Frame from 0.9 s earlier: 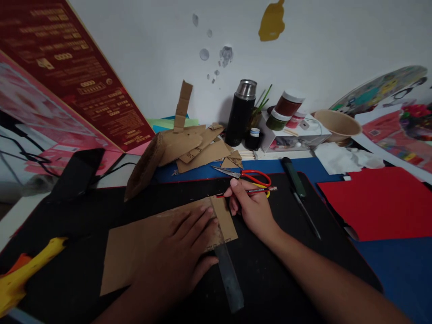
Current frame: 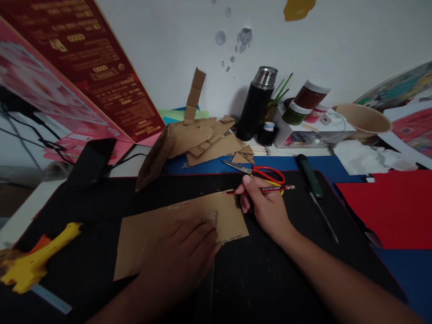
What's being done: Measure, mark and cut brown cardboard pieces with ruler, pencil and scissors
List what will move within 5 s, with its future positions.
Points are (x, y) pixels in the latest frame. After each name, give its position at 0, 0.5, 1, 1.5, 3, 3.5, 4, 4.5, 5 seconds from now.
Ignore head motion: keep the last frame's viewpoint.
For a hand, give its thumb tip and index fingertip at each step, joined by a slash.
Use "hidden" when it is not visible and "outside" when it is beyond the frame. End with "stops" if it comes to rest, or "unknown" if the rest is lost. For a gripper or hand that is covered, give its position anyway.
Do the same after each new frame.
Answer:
clear plastic ruler: (207, 273) (220, 274) (224, 271) (226, 270) (235, 269) stops
left hand: (216, 241)/(220, 237) (223, 259)/(229, 243) (228, 258)/(232, 239) (217, 254)/(231, 237) (234, 257)/(230, 232) (233, 257)/(230, 231) (231, 254)/(230, 229) (231, 256)/(229, 229) (231, 256)/(229, 234)

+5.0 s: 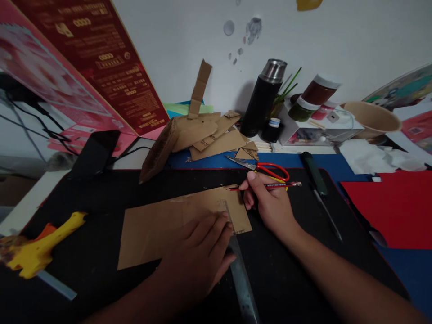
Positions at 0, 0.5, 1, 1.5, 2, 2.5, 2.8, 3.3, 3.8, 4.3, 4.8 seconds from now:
clear plastic ruler: (238, 264) (236, 265) (234, 265) (233, 266) (241, 250) (242, 245) stops
red pencil with eraser: (265, 186) (265, 186) (264, 186) (262, 188) (269, 185) (273, 182) (271, 183) stops
left hand: (235, 250)/(233, 228) (238, 254)/(235, 234) (239, 258)/(235, 236) (239, 257)/(236, 236) (228, 239)/(234, 215) (230, 241)/(235, 211) (231, 242)/(234, 210) (230, 240)/(235, 210) stops
right hand: (247, 171)/(240, 191) (247, 171)/(240, 191) (245, 171)/(239, 191) (244, 172)/(238, 192) (253, 168)/(243, 188) stops

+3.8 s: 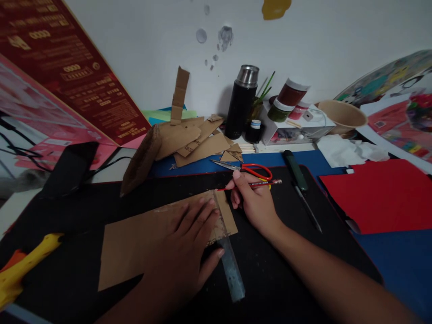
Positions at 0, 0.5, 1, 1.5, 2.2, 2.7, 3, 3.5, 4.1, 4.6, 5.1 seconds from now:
right hand: (232, 170)/(228, 189) (233, 170)/(227, 190) (233, 170)/(227, 190) (233, 171)/(227, 190) (233, 171)/(227, 191) (235, 167)/(230, 187) (234, 167)/(229, 188) (231, 169)/(229, 191) (230, 171)/(231, 198) stops

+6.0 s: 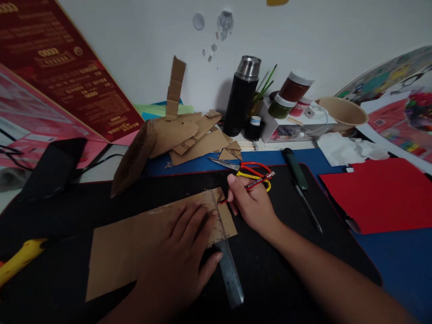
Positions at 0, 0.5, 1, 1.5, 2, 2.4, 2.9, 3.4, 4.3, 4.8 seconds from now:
clear plastic ruler: (225, 249) (225, 250) (225, 250) (225, 250) (225, 250) (220, 263) (226, 284) stops
red pencil with eraser: (247, 188) (247, 188) (247, 187) (247, 188) (247, 188) (255, 183) (252, 186) (249, 188) (247, 189) (246, 189)
left hand: (213, 246)/(218, 216) (213, 246)/(218, 215) (214, 246)/(218, 215) (214, 245)/(218, 216) (215, 246)/(218, 216) (215, 248)/(216, 225) (231, 279)/(230, 261) (230, 276)/(231, 261) stops
right hand: (227, 173)/(229, 201) (227, 174)/(228, 201) (227, 174)/(229, 201) (227, 174)/(228, 201) (226, 175)/(228, 202) (238, 165)/(235, 192) (233, 170)/(233, 197) (230, 174)/(231, 200) stops

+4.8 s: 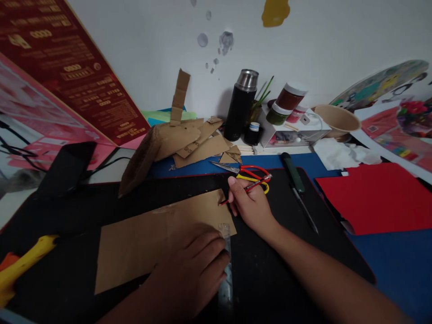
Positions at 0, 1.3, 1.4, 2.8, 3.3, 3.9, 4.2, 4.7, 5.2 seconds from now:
red pencil with eraser: (245, 190) (248, 189) (248, 189) (230, 205) (230, 204) (230, 206) (236, 203) (217, 218) (215, 217)
right hand: (228, 176)/(229, 202) (233, 173)/(231, 198) (233, 173)/(231, 198) (208, 196)/(210, 216) (209, 196)/(210, 215) (207, 197)/(210, 217) (216, 192)/(215, 214) (197, 209)/(195, 228) (197, 210)/(196, 227)

